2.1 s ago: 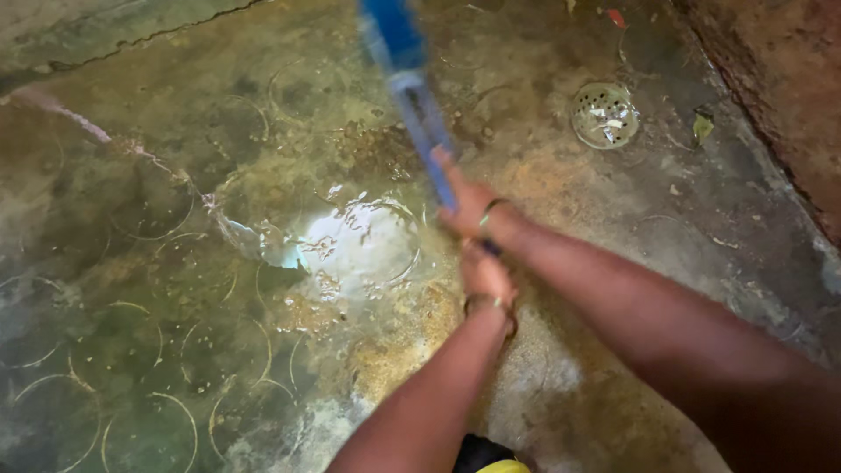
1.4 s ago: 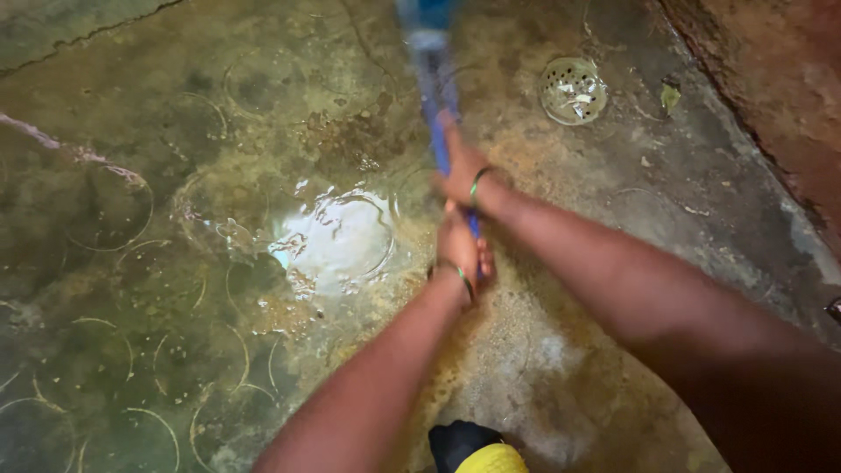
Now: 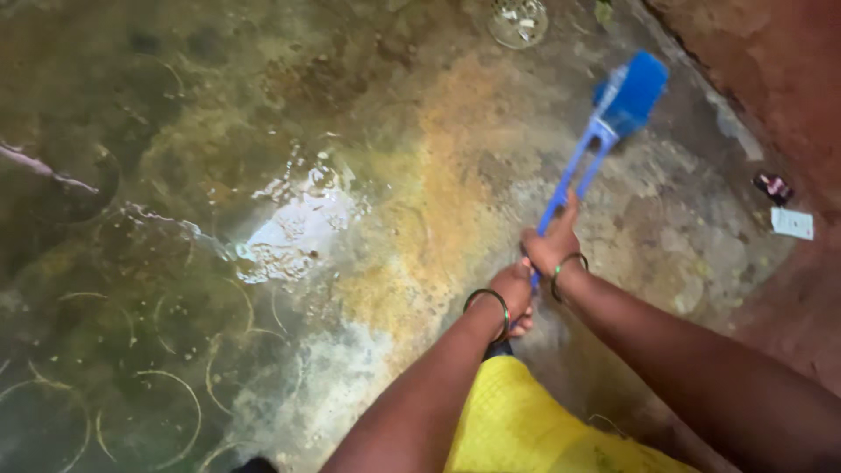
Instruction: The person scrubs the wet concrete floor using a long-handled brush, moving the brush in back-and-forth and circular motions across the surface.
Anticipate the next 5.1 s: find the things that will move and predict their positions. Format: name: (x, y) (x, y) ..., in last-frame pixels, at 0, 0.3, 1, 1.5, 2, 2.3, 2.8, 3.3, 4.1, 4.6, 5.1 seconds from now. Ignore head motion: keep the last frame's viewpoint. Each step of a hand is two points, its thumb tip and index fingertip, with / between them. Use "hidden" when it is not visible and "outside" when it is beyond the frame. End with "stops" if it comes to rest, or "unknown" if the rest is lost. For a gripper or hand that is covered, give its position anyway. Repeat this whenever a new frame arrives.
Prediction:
blue long-handled scrub brush: (583, 166) (564, 154) (595, 157) (563, 153) (587, 168) (627, 167) (572, 156) (531, 173) (222, 163) (187, 160) (257, 154)
left hand: (516, 253)/(527, 277) (522, 251)/(534, 277) (544, 253)/(543, 270) (523, 250)/(536, 276) (528, 268)/(535, 287) (551, 252)/(560, 279) (528, 263)/(544, 288) (509, 296)/(526, 312) (267, 274)/(294, 296) (218, 267)/(243, 287) (250, 266)/(280, 292)
right hand: (521, 228)/(564, 184) (520, 222)/(559, 176) (540, 219)/(588, 178) (519, 226)/(567, 179) (537, 241)/(586, 200) (554, 224)/(609, 183) (533, 239)/(574, 182) (509, 256)/(549, 202) (258, 240)/(264, 173) (210, 238)/(200, 164) (244, 237)/(256, 175)

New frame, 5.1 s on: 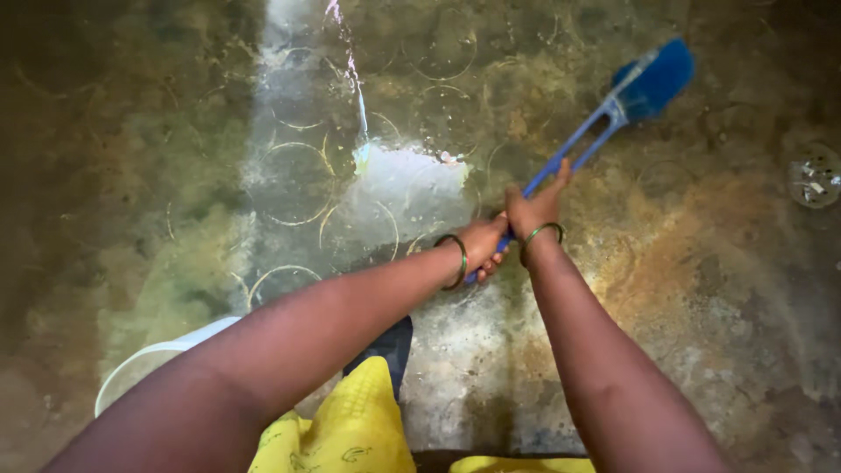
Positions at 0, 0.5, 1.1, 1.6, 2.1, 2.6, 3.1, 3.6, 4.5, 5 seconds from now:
blue long-handled scrub brush: (585, 142) (519, 116) (421, 67) (477, 87) (560, 130) (560, 127) (569, 118) (587, 124) (575, 129) (560, 149)
left hand: (499, 210)/(501, 245) (463, 203)/(474, 233) (432, 174)/(456, 205) (441, 181)/(452, 212) (481, 212)/(487, 244) (488, 210)/(494, 240) (496, 198)/(504, 230) (418, 384)/(373, 388) (440, 271)/(432, 275) (511, 227)/(500, 228)
right hand: (506, 186)/(556, 152) (469, 178)/(510, 131) (430, 158)/(445, 90) (444, 153)/(488, 96) (487, 187)/(540, 142) (495, 184)/(547, 139) (498, 173)/(556, 122) (554, 199)/(582, 138) (556, 196)/(580, 136) (533, 222)/(571, 161)

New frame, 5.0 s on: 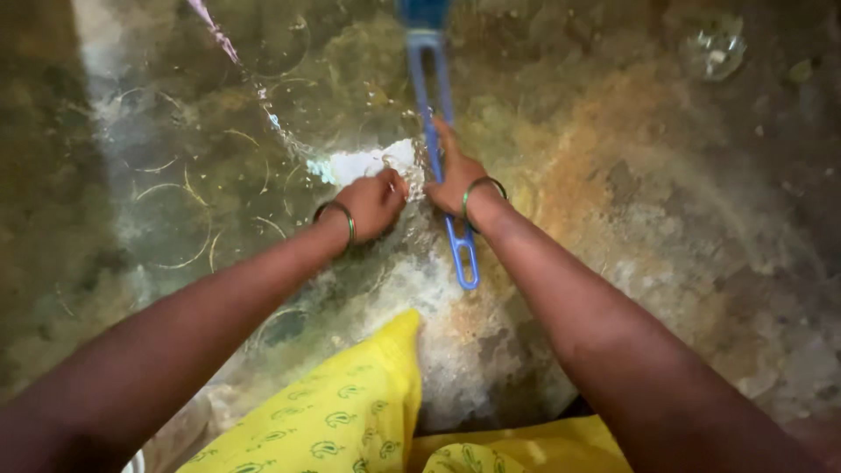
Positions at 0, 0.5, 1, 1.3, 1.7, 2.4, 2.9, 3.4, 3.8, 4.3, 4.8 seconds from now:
blue long-handled scrub brush: (435, 105) (356, 95) (492, 91) (310, 98) (505, 101) (539, 121) (434, 64) (300, 74) (462, 72) (393, 81) (296, 100)
left hand: (408, 196)/(404, 199) (380, 189)/(415, 209) (429, 180)/(437, 213) (361, 203)/(393, 213) (434, 182)/(438, 218) (451, 195)/(453, 233) (394, 142)/(414, 180) (339, 173)/(383, 194) (413, 159)/(427, 195) (380, 188)/(409, 216) (351, 208)/(382, 215)
right hand: (436, 183)/(450, 113) (357, 153)/(367, 90) (444, 145)/(489, 103) (350, 176)/(343, 115) (447, 153)/(493, 113) (461, 161)/(516, 130) (394, 120)/(424, 63) (338, 154)/(323, 85) (423, 133)/(461, 76) (381, 162)/(390, 92) (340, 182)/(323, 119)

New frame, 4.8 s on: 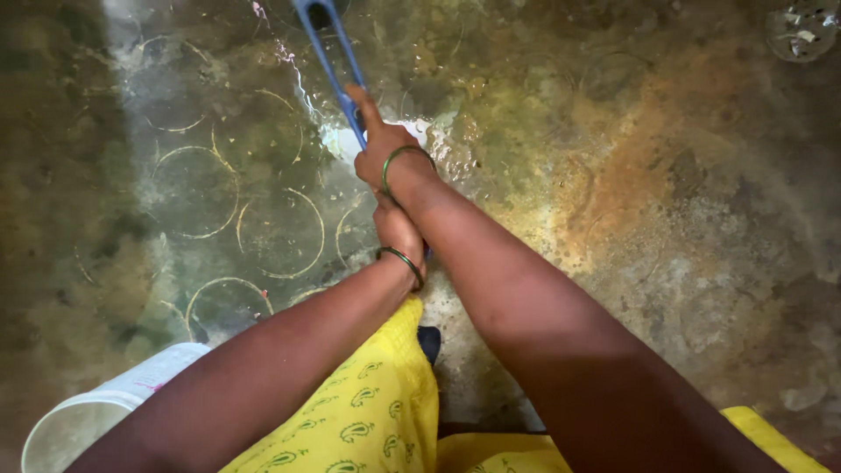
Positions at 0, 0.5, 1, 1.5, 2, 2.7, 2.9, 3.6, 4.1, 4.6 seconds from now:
blue long-handled scrub brush: (339, 63) (480, 57) (513, 69) (354, 32) (407, 37) (374, 21) (287, 34) (301, 28) (387, 26) (481, 48)
left hand: (386, 184)/(418, 194) (435, 166)/(453, 203) (451, 168)/(470, 205) (387, 135)/(422, 166) (407, 151)/(431, 175) (391, 125)/(417, 151) (374, 147)/(406, 159) (359, 160)/(399, 158) (388, 163)/(416, 187) (435, 172)/(458, 208)
right hand: (376, 156)/(365, 86) (442, 135)/(482, 70) (458, 145)/(501, 82) (371, 112)/(373, 31) (401, 113)/(411, 40) (379, 87)/(380, 12) (348, 129)/(324, 55) (353, 133)/(333, 56) (385, 127)/(403, 48) (439, 139)/(479, 69)

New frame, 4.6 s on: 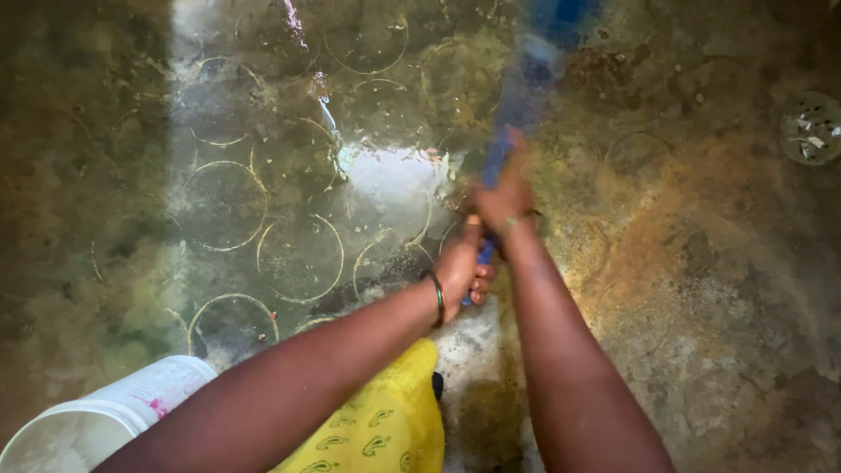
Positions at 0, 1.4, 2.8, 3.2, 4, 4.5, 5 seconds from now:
blue long-handled scrub brush: (522, 108) (331, 39) (448, 67) (572, 4) (563, 15) (736, 51) (733, 66)
left hand: (464, 213)/(482, 250) (379, 141)/(411, 162) (459, 166)/(475, 187) (539, 118)/(554, 141) (531, 142)/(549, 171) (638, 143)/(642, 177) (652, 159)/(661, 195)
right hand: (471, 183)/(516, 125) (351, 112)/(345, 50) (435, 144)/(446, 117) (520, 87)/(543, 69) (524, 107)/(578, 54) (640, 111)/(724, 79) (638, 126)/(713, 75)

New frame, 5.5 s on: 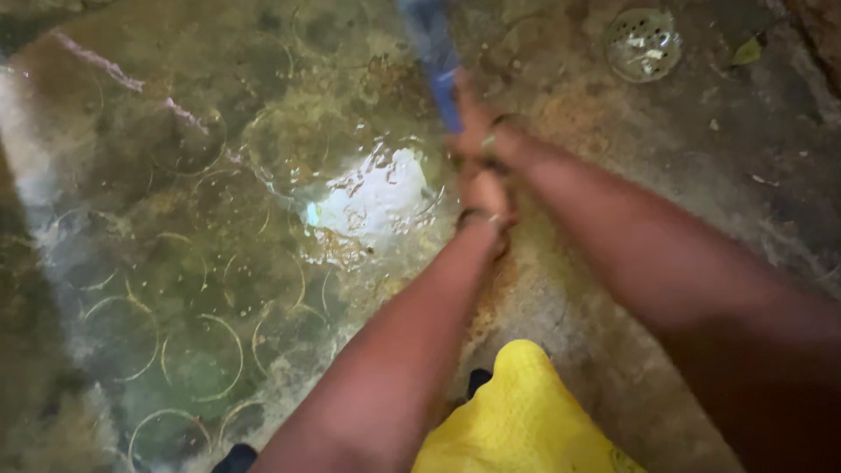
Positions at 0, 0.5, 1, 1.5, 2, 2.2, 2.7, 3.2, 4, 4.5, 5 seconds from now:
blue long-handled scrub brush: (438, 59) (419, 86) (513, 115) (542, 102) (404, 116) (536, 85) (366, 124) (451, 85) (432, 99) (567, 132) (498, 132)
left hand: (475, 163)/(497, 179) (448, 198)/(472, 227) (479, 224)/(491, 241) (505, 215)/(520, 239) (444, 225)/(473, 242) (501, 189)/(513, 215) (416, 231)/(448, 253) (448, 193)/(472, 212) (445, 209)/(451, 208) (498, 218)/(497, 220) (465, 250)/(483, 264)
right hand: (453, 144)/(472, 70) (428, 183)/(449, 110) (467, 196)/(509, 152) (506, 189)/(553, 145) (426, 208)/(448, 135) (492, 171)/(531, 120) (404, 219)/(409, 144) (440, 176)/(472, 113) (425, 182)/(462, 116) (500, 183)/(565, 147) (465, 224)/(500, 168)

